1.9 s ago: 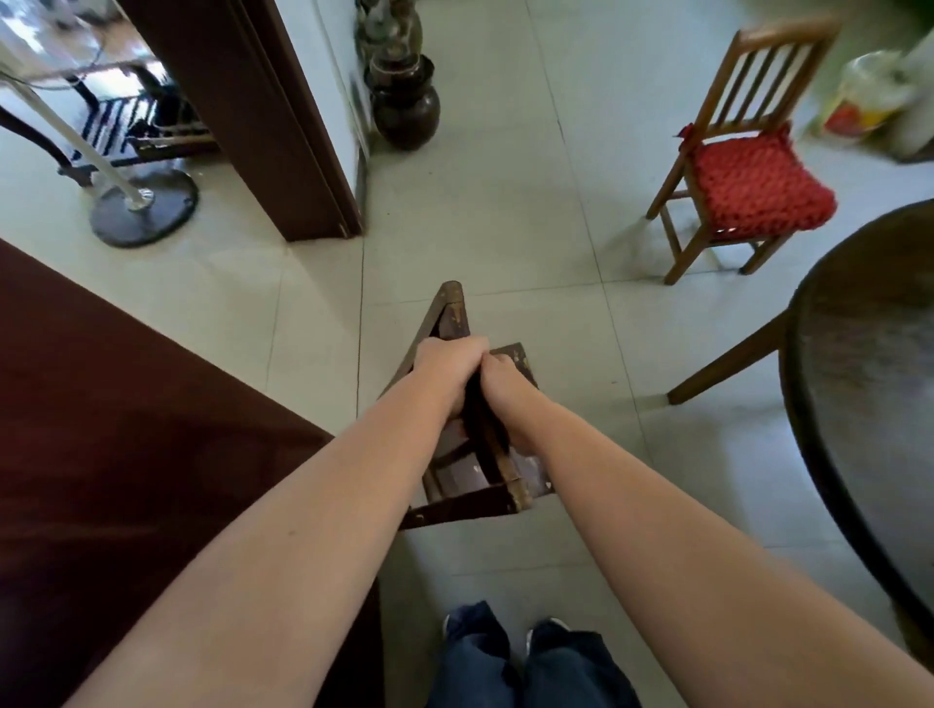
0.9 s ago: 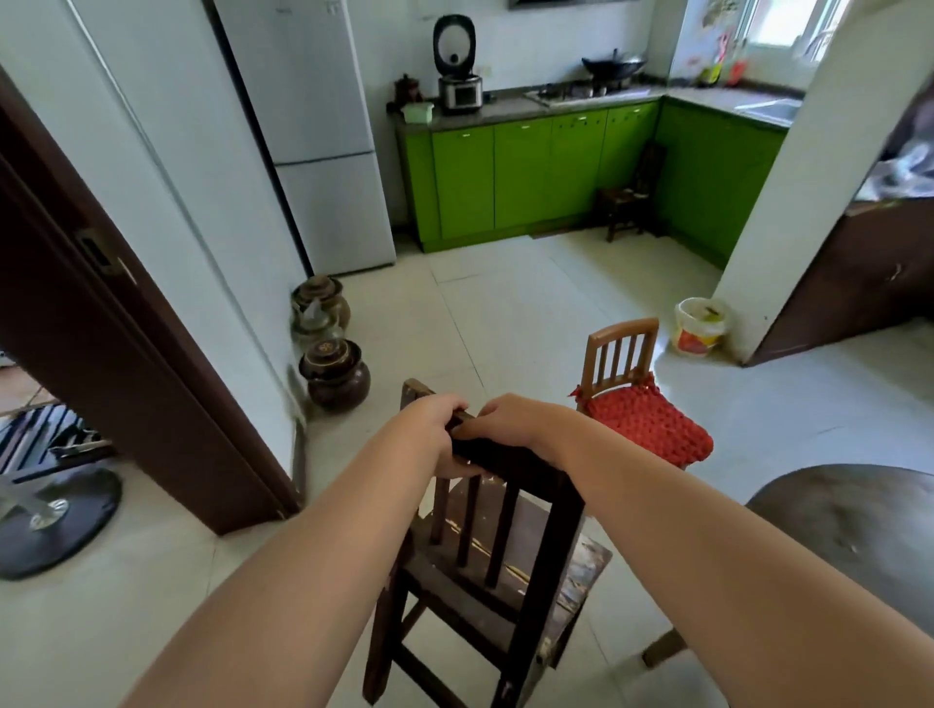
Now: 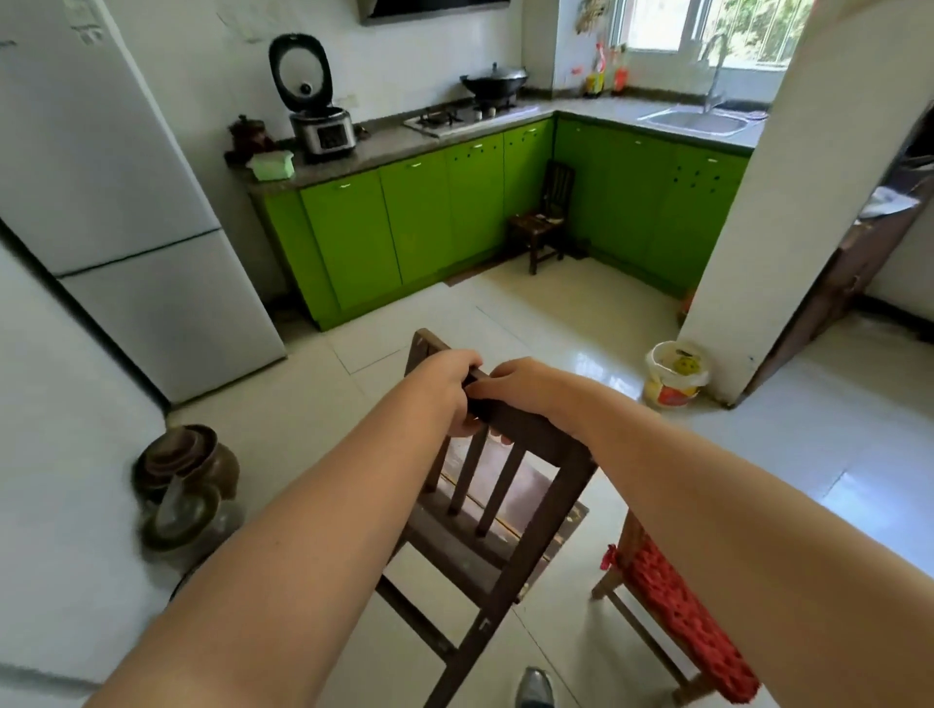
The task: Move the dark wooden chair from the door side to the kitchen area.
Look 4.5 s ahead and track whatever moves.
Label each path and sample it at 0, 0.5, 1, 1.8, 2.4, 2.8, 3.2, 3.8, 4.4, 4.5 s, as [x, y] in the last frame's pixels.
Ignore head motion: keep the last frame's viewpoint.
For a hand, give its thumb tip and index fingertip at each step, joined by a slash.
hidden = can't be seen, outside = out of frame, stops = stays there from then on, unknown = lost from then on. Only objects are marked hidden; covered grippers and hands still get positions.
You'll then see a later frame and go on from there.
dark wooden chair: [482, 511] [507, 390] [550, 353] [597, 395] [577, 418] [572, 419] [572, 419] [569, 417] stops
left hand: [493, 366]/[486, 386] [508, 238]/[502, 250] [570, 218]/[564, 228] [617, 264]/[618, 274] [592, 299]/[589, 298] [582, 300]/[581, 300] [564, 295]/[565, 298] [552, 294]/[551, 291] [588, 239]/[586, 235] [600, 218]/[603, 219]
right hand: [462, 390]/[477, 402] [485, 243]/[497, 257] [551, 215]/[557, 227] [601, 251]/[602, 260] [581, 290]/[581, 294] [572, 290]/[577, 301] [553, 285]/[558, 297] [540, 284]/[547, 298] [582, 253]/[579, 249] [589, 232]/[586, 226]

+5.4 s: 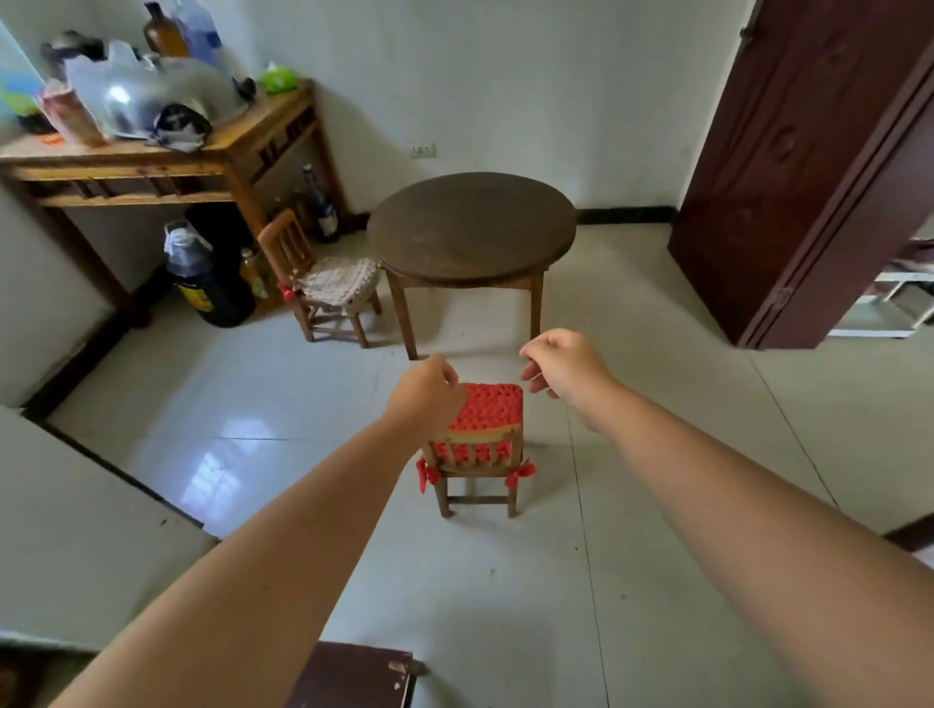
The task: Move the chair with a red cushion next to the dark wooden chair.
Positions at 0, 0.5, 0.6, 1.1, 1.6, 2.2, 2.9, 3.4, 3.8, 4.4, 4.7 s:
wooden chair with red cushion: [479, 435] [479, 435] [479, 435] [473, 429] [473, 428] [477, 467] [511, 579] [510, 691] outside outside outside
left hand: [456, 383]/[458, 381] [450, 392]/[446, 387] [456, 412]/[451, 411] [466, 446]/[464, 444] [467, 443]/[461, 443] [477, 457]/[468, 457] [514, 602]/[501, 592] outside outside outside outside
right hand: [527, 347]/[519, 357] [480, 368]/[484, 379] [470, 386]/[475, 395] [465, 446]/[471, 442] [467, 447]/[466, 442] [480, 457]/[475, 453] [517, 608]/[514, 601] outside outside outside outside

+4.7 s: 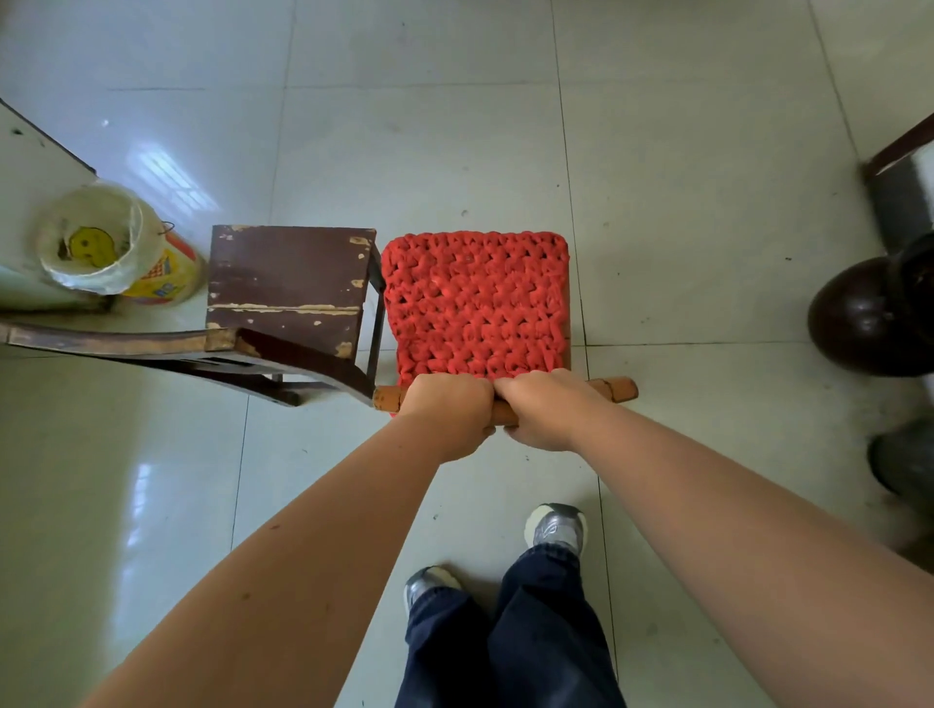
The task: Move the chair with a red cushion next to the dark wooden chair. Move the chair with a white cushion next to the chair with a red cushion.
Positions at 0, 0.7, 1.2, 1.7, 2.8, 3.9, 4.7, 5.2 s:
wooden chair with red cushion: [477, 324] [473, 304] [467, 271] stops
left hand: [494, 413]/[484, 395] [502, 396]/[482, 377] outside unknown
right hand: [501, 410]/[489, 396] [495, 392]/[497, 369] outside unknown

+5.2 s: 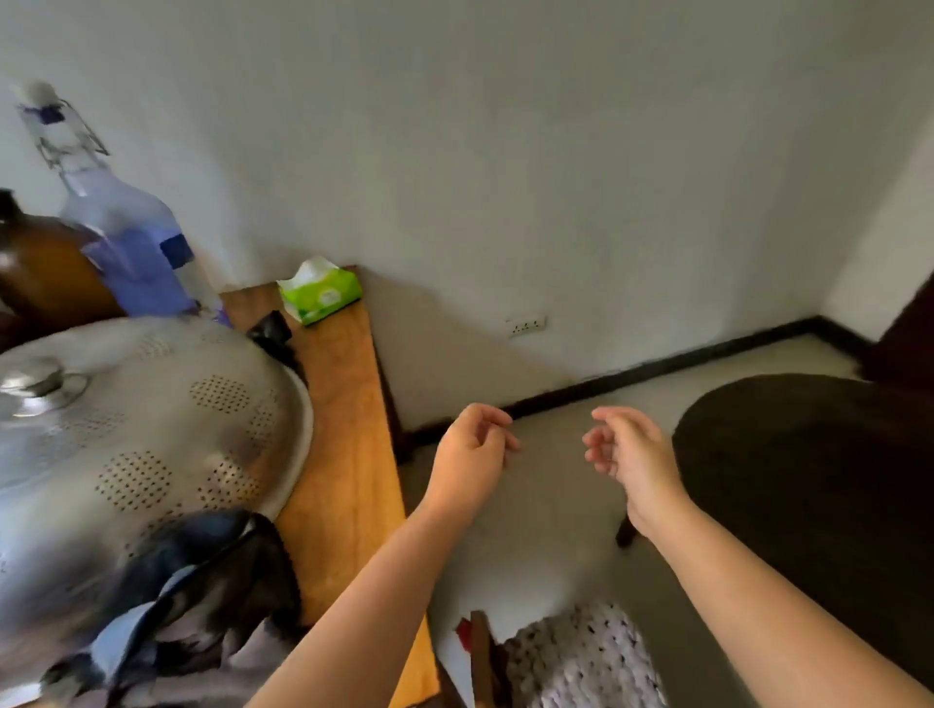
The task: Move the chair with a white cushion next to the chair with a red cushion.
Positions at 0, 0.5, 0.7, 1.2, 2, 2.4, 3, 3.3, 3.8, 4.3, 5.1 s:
wooden chair with white cushion: [562, 664] [562, 664] [562, 664] outside outside outside outside outside outside hidden hidden
left hand: [489, 423]/[510, 420] [572, 624]/[589, 631] [567, 670]/[582, 675] outside outside outside outside outside unknown
right hand: [603, 416]/[590, 414] [626, 663]/[615, 654] outside outside outside outside outside outside unknown

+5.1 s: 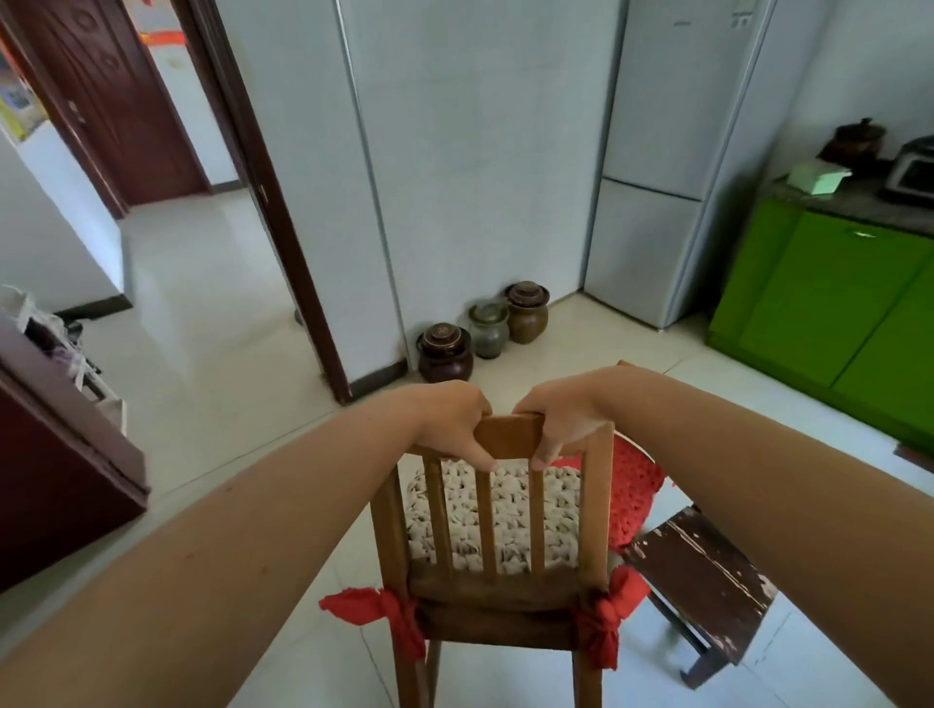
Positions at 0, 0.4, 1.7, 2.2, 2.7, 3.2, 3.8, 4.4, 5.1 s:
wooden chair with white cushion: [496, 540] [442, 361] [466, 271] [412, 302] [424, 289] [466, 279] [523, 294] [536, 322] [531, 346]
left hand: [506, 463]/[483, 440] [459, 316]/[457, 306] [486, 268]/[496, 267] [412, 303]/[421, 319] [405, 283]/[397, 301] [459, 279]/[452, 291] [521, 294]/[518, 301] [534, 322]/[530, 330] [545, 339]/[542, 348]
right hand: [530, 470]/[511, 443] [477, 318]/[479, 312] [474, 272]/[489, 273] [387, 294]/[400, 314] [397, 274]/[392, 291] [453, 268]/[452, 277] [515, 283]/[518, 289] [527, 314]/[529, 318] [536, 331]/[536, 341]

